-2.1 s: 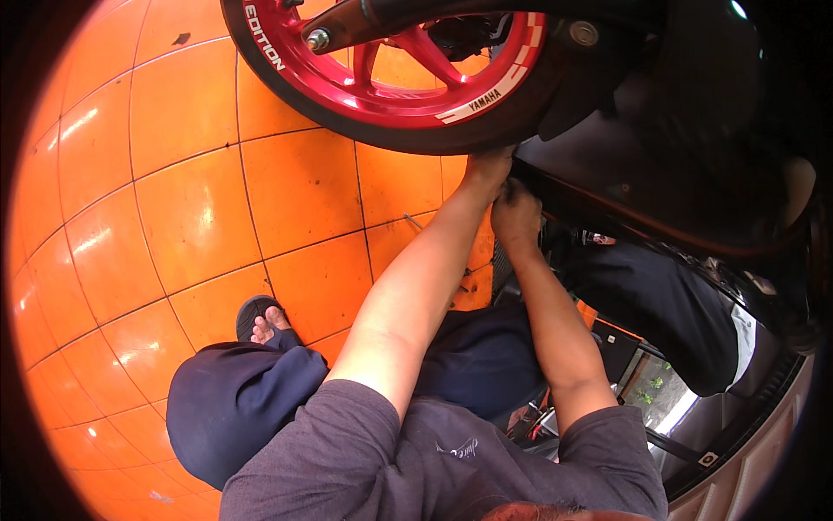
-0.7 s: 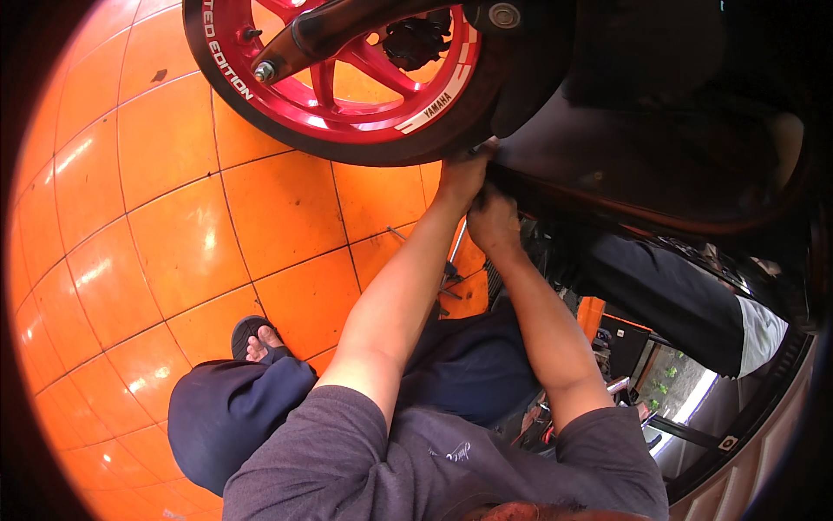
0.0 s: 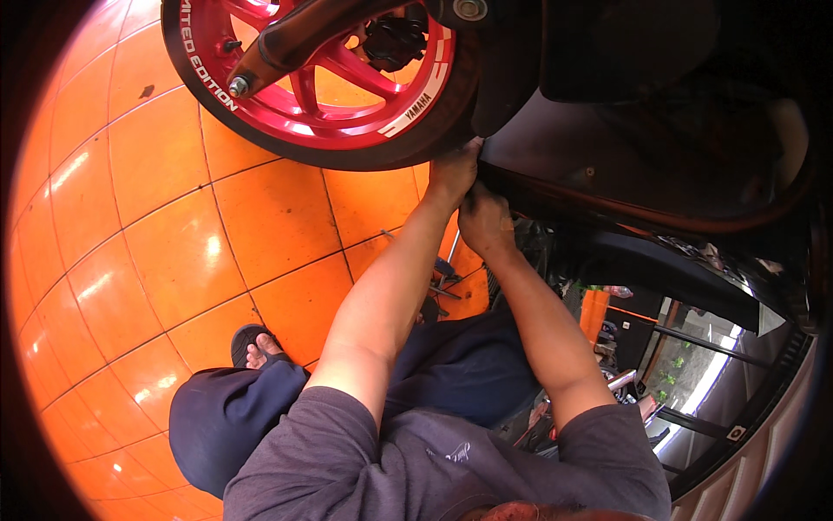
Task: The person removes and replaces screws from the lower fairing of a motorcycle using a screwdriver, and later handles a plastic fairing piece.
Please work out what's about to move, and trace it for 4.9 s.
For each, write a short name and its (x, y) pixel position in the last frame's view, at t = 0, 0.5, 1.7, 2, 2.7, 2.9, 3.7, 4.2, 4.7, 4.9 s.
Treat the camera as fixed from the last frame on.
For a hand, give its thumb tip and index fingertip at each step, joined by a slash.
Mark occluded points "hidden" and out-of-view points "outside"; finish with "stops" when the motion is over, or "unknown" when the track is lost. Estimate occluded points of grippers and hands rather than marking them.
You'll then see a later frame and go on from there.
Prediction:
small dark screw: hidden hidden hidden hidden (564, 246) (571, 251) (627, 319) (615, 297) (602, 271) (601, 261)
left hand: (486, 135)/(475, 130) (469, 131)/(475, 130) (495, 143)/(493, 124) (547, 136)/(558, 138) (558, 265)/(557, 237) (566, 263)/(567, 239) (623, 321)/(629, 305) (611, 300)/(624, 286) (596, 265)/(604, 258) (594, 265)/(601, 252)
right hand: (466, 195)/(465, 187) (467, 192)/(463, 177) (586, 215)/(586, 208) (551, 191)/(552, 174) (569, 250)/(559, 239) (579, 259)/(571, 247) (627, 332)/(628, 305) (620, 301)/(623, 278) (610, 271)/(608, 256) (611, 262)/(605, 251)

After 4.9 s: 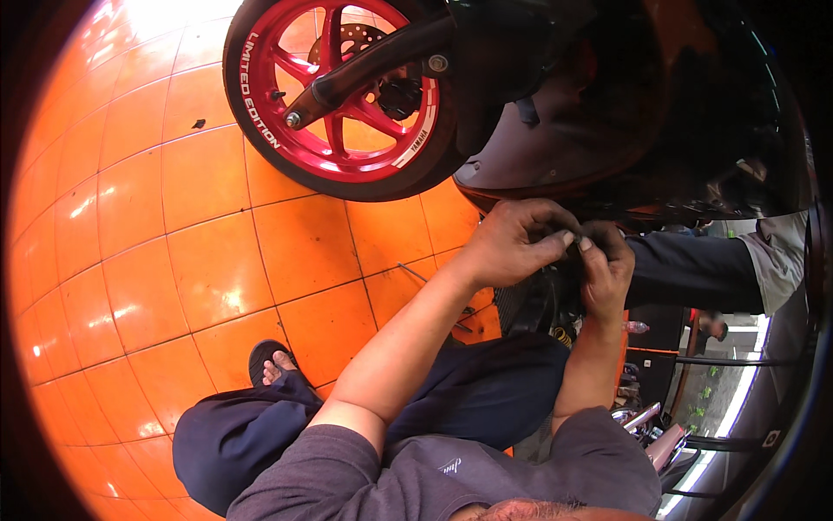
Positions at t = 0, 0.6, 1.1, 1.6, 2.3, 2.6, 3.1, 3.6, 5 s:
small dark screw: (575, 238) (554, 228) (548, 228) (548, 241) (558, 235) (552, 230) (541, 227) (540, 223) (555, 222)
left hand: (567, 239)/(572, 230) (541, 229)/(552, 223) (541, 230)/(544, 221) (539, 237)/(540, 230) (552, 236)/(555, 227) (545, 232)/(546, 223) (534, 225)/(537, 222) (529, 216)/(533, 213) (543, 215)/(548, 211)
right hand: (585, 240)/(579, 233) (562, 230)/(556, 225) (555, 229)/(552, 223) (555, 246)/(558, 233) (560, 238)/(552, 235) (562, 234)/(559, 227) (547, 235)/(544, 225) (552, 234)/(547, 224) (558, 232)/(558, 221)

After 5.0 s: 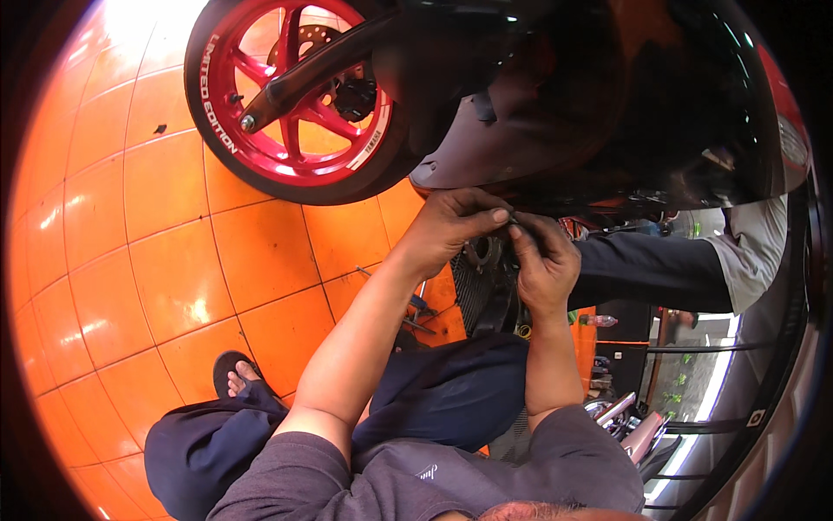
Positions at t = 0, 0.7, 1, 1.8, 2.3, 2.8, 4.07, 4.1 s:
small dark screw: (512, 218) (532, 164) (586, 124) hidden hidden hidden hidden hidden
left hand: (500, 211)/(505, 207) (517, 164)/(520, 158) (569, 128)/(568, 122) (610, 120)/(611, 107) (609, 119)/(615, 102) (608, 114)/(609, 97) (616, 134)/(621, 113) (616, 136)/(621, 114)
right hand: (515, 228)/(515, 217) (571, 226)/(589, 213) (563, 198)/(670, 216) (555, 200)/(668, 224) (556, 195)/(671, 224) (574, 208)/(665, 237) unknown

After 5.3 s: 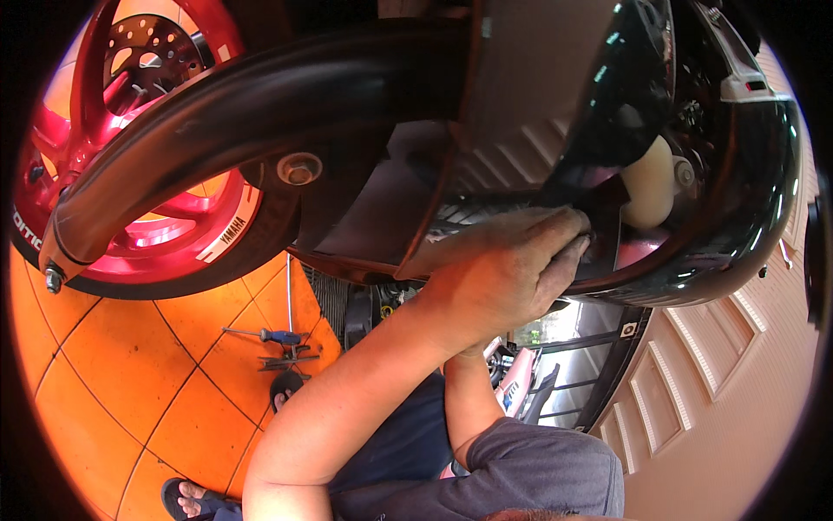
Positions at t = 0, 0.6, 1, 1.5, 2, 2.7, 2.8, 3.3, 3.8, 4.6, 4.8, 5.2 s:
left hand: (569, 250)/(576, 231) (566, 246)/(588, 228) (580, 228)/(578, 209) (602, 156)/(590, 158) (591, 179)/(596, 166) (583, 227)/(577, 208) (573, 248)/(576, 225) (565, 248)/(592, 236) (572, 246)/(592, 232) (580, 249)/(585, 227) (591, 237)/(588, 223) (581, 254)/(588, 231)

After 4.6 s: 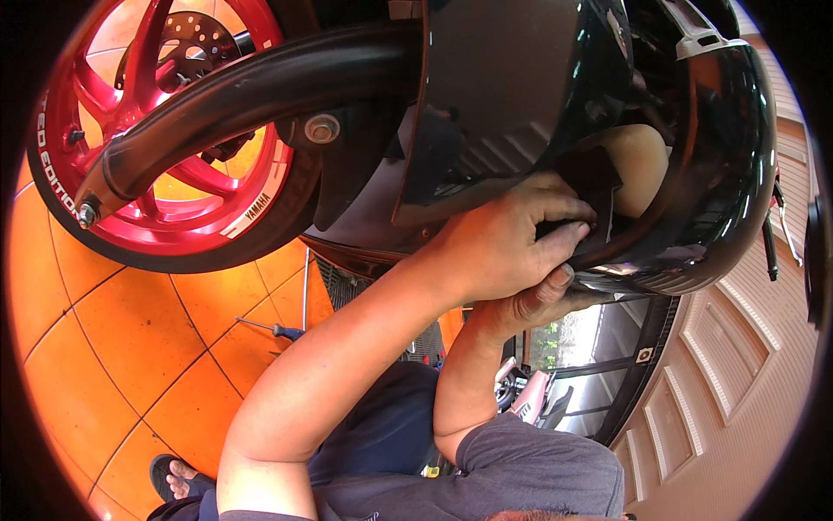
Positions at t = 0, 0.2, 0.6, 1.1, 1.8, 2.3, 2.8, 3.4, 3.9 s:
left hand: (575, 233)/(581, 215) (586, 222)/(584, 212) (575, 237)/(582, 217) (579, 220)/(570, 211) (587, 221)/(579, 210) (584, 218)/(577, 208) (587, 221)/(578, 208) stops
right hand: (566, 266)/(622, 264) (568, 267)/(624, 259) (559, 272)/(607, 275) (558, 265)/(617, 269) (558, 268)/(621, 270) (562, 268)/(616, 261) (562, 273)/(618, 261) (565, 276)/(618, 266) (557, 271)/(611, 252)

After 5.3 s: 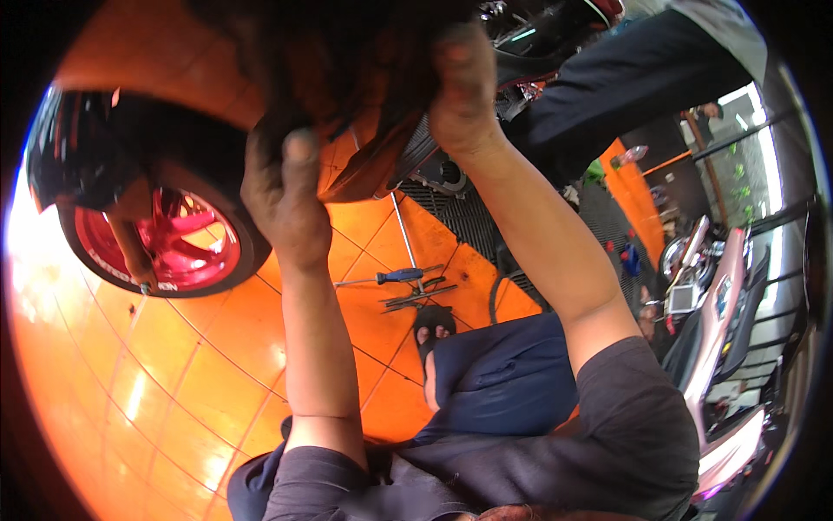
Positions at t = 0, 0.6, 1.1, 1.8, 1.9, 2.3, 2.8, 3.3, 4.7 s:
blue-handled screwdriver: (388, 276) (388, 276) (388, 276) (388, 276) (388, 276) (388, 276) (388, 276) (376, 283) (386, 256)
left hand: (311, 133)/(312, 111) (317, 185)/(304, 183) (89, 196)/(72, 95) (431, 15)/outside outside unknown
right hand: (480, 46)/(424, 8) (466, 63)/(445, 61) (387, 156)/(386, 146) (401, 145)/(400, 135) (414, 133)/(413, 125) (419, 116)/(417, 107) (454, 113)/(457, 104) (394, 293)/(394, 271) (394, 265)/(395, 254)

